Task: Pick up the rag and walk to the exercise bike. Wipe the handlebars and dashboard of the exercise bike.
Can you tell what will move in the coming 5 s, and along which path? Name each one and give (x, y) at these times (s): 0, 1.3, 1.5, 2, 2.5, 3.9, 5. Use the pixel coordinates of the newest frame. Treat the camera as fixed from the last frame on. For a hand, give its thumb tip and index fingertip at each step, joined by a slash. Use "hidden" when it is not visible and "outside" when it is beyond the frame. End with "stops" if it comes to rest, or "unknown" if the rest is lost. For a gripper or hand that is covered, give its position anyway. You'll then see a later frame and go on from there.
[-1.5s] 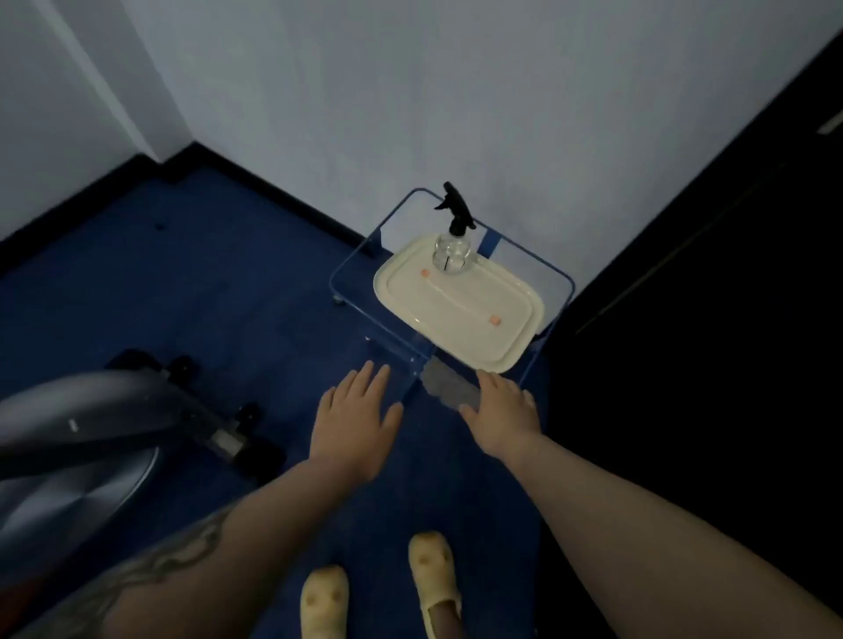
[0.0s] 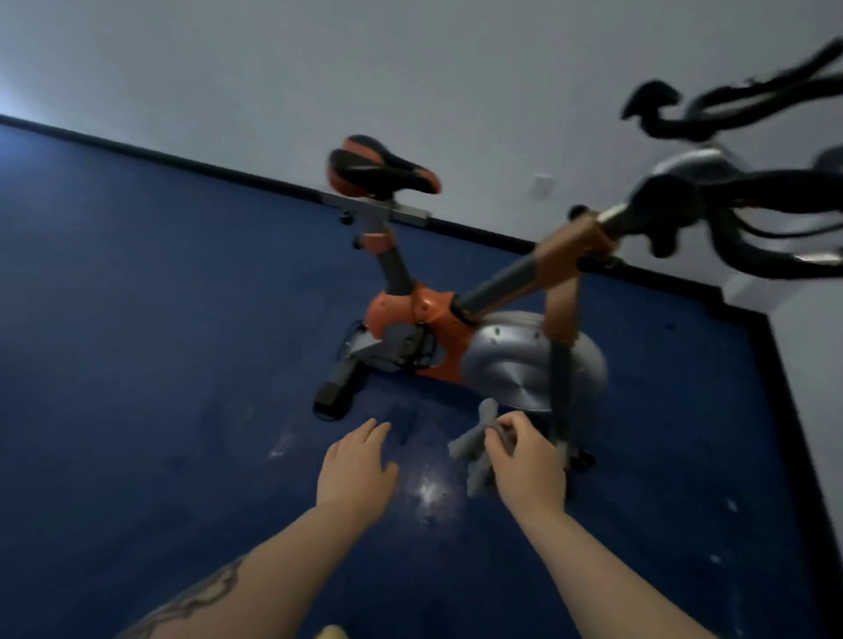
gray rag: (479, 444) (221, 191) (229, 163) (303, 127) (364, 101) (569, 107) (657, 103)
left hand: (393, 454)/(385, 412) (175, 189)/(177, 178) (197, 167)/(201, 158) (289, 118)/(298, 115) (350, 94)/(359, 97) (609, 88)/(632, 91) (678, 98)/(672, 95)
right hand: (490, 429)/(492, 439) (230, 177)/(232, 185) (237, 151)/(236, 159) (313, 119)/(309, 125) (374, 96)/(369, 101) (577, 99)/(574, 105) (670, 90)/(672, 104)

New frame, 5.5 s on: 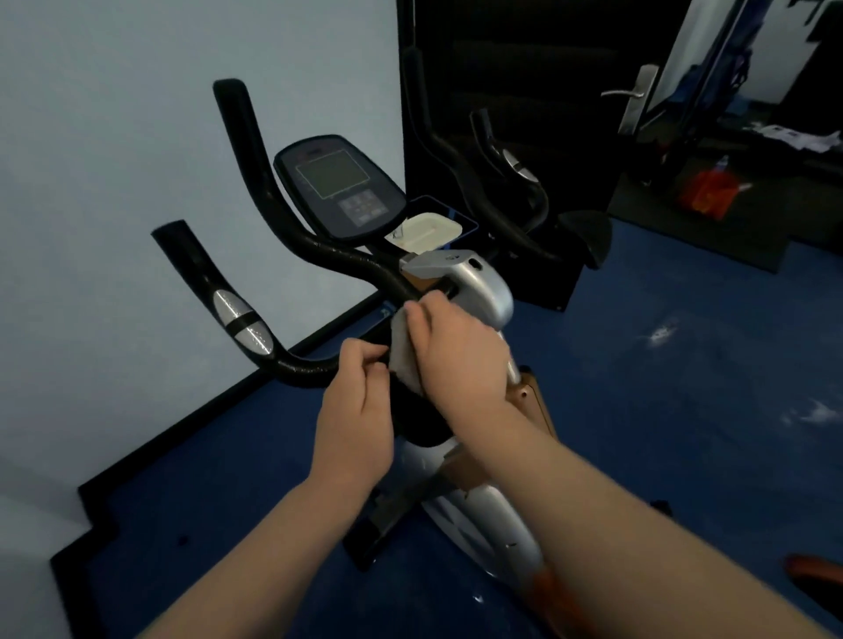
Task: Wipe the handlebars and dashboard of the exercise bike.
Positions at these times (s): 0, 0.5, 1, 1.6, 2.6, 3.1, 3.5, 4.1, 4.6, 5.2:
gray rag: (404, 348) (405, 371) (427, 366) (391, 361) (448, 353) (437, 316) (420, 328) (368, 220) (258, 176) (221, 76)
left hand: (382, 361)/(398, 358) (370, 366)/(387, 362) (370, 368)/(390, 367) (359, 374)/(389, 372) (384, 357)/(409, 351) (382, 359)/(408, 346) (380, 361)/(404, 344) (320, 270)/(336, 253) (205, 138)/(215, 97) (202, 122)/(216, 92)
right hand: (414, 320)/(425, 317) (407, 343)/(412, 336) (443, 343)/(444, 344) (386, 367)/(383, 364) (461, 340)/(456, 356) (463, 301)/(448, 330) (438, 308)/(435, 330) (376, 195)/(371, 204) (270, 190)/(256, 179) (222, 72)/(202, 59)

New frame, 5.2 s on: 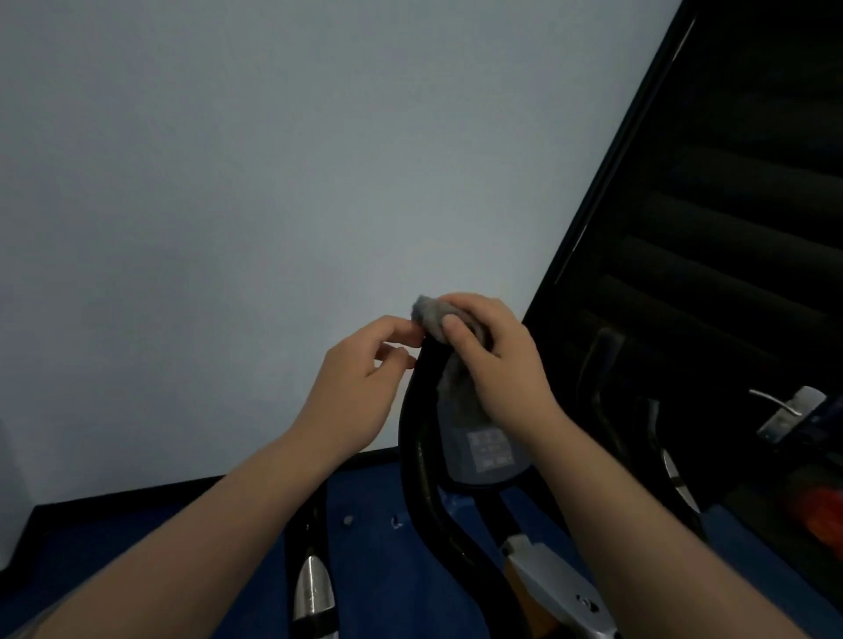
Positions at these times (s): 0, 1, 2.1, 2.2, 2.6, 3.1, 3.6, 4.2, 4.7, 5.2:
gray rag: (444, 324) (427, 380) (414, 470) (438, 524) (462, 538) (439, 507) (464, 547) outside (514, 612) outside
left hand: (400, 350)/(431, 334) (396, 401)/(403, 404) (390, 429)/(425, 420) (396, 441)/(429, 436) (395, 444)/(426, 446) (404, 456)/(428, 452) (402, 525)/(438, 496) (417, 542)/(460, 529) (419, 554)/(453, 525) (420, 562)/(453, 530)
right hand: (447, 322)/(436, 304) (424, 395)/(424, 371) (413, 496)/(400, 473) (442, 540)/(423, 522) (463, 545)/(451, 520) (434, 526)/(426, 502) (459, 573)/(452, 550) outside (513, 610)/(505, 591) outside

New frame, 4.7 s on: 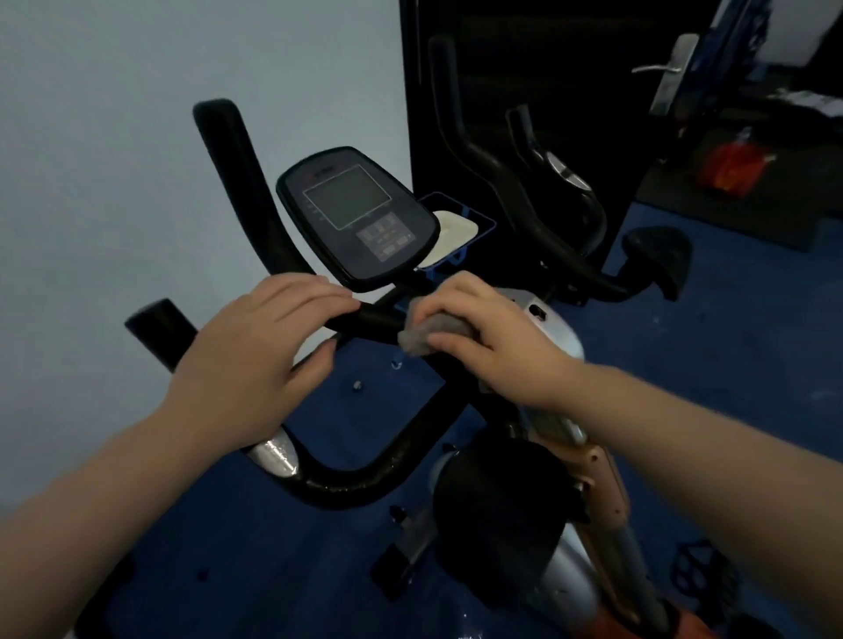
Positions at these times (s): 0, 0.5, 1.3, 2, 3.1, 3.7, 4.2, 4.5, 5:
gray rag: (428, 332) (465, 358) (445, 335) (472, 347) (168, 326) (144, 337) (172, 377) (195, 374) (214, 405)
left hand: (329, 339)/(350, 302) (330, 343)/(351, 305) (291, 321)/(315, 289) (290, 316)/(316, 286) (153, 290)/(206, 282) (141, 281)/(207, 282) (173, 310)/(236, 301) (177, 315)/(220, 317) (182, 303)/(211, 312)
right hand: (428, 332)/(413, 321) (462, 375)/(446, 360) (453, 356)/(430, 351) (477, 366)/(456, 344) (179, 358)/(170, 334) (138, 366)/(123, 339) (148, 372)/(187, 339) (202, 367)/(230, 354) (205, 378)/(237, 400)

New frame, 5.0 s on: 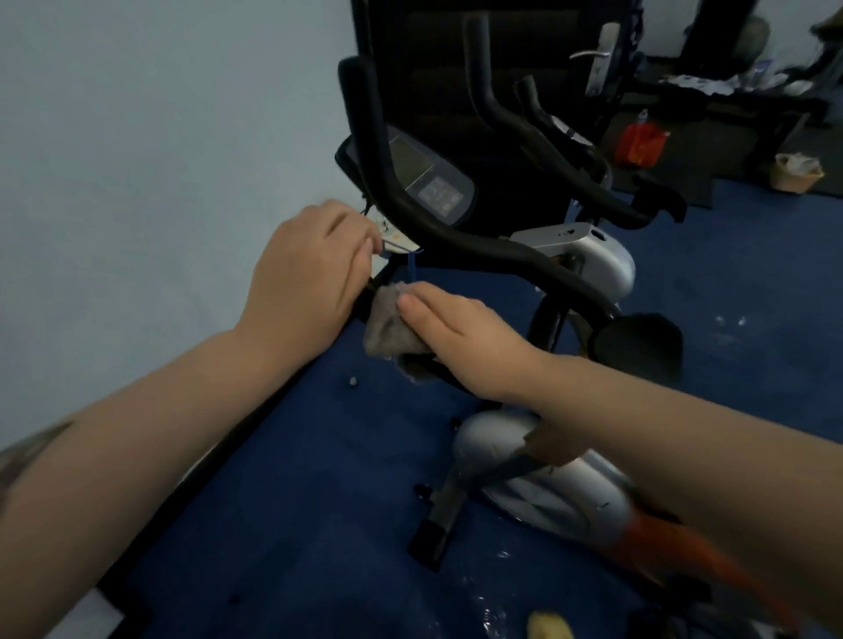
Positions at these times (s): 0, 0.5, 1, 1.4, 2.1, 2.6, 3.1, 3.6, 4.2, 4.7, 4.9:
gray rag: (391, 325) (478, 381) (538, 362) (540, 350) (463, 381) (357, 309) (491, 371) (545, 248) (545, 249) (570, 256) (539, 247)
left hand: (362, 233)/(365, 249) (432, 298)/(414, 322) (425, 296)/(408, 332) (417, 298)/(408, 328) (419, 292)/(391, 311) (356, 210)/(381, 205) (480, 264)/(483, 279) (565, 248)/(521, 220) (576, 257)/(533, 231) (587, 285)/(541, 228) (585, 283)/(536, 222)
right hand: (394, 296)/(400, 324) (482, 401)/(480, 375) (550, 366)/(488, 358) (554, 351)/(491, 346) (447, 380)/(457, 364) (361, 277)/(366, 282) (464, 328)/(471, 327) (545, 232)/(525, 222) (557, 253)/(531, 227) (578, 266)/(554, 233) (549, 243)/(520, 233)

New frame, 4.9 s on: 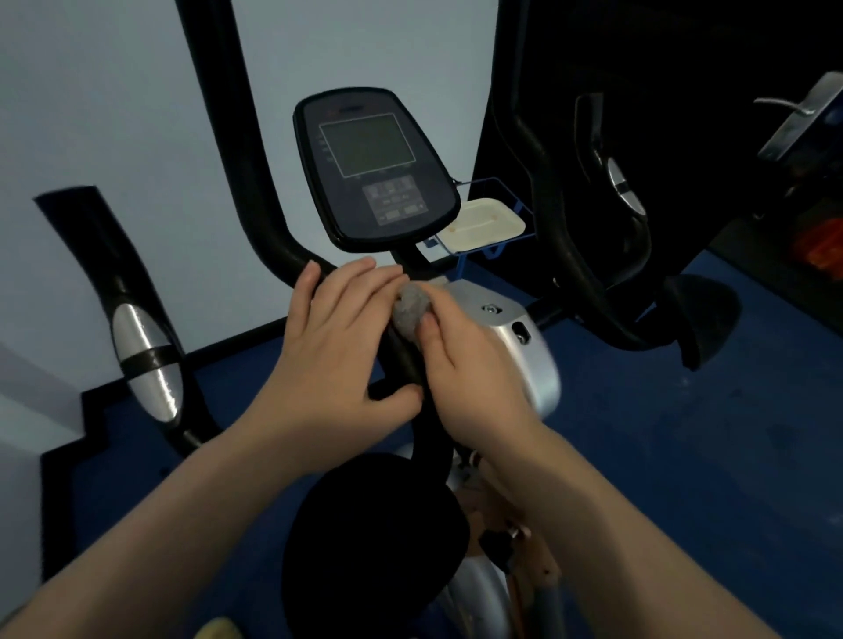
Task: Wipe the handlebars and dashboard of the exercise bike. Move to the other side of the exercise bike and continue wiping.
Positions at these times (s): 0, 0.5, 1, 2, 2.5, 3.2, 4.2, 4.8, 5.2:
gray rag: (411, 311) (453, 404) outside hidden hidden outside outside outside (771, 424)
left hand: (422, 387)/(418, 278) (334, 408)/(366, 345) outside unknown
right hand: (423, 313)/(398, 283) (456, 423)/(451, 366) outside unknown

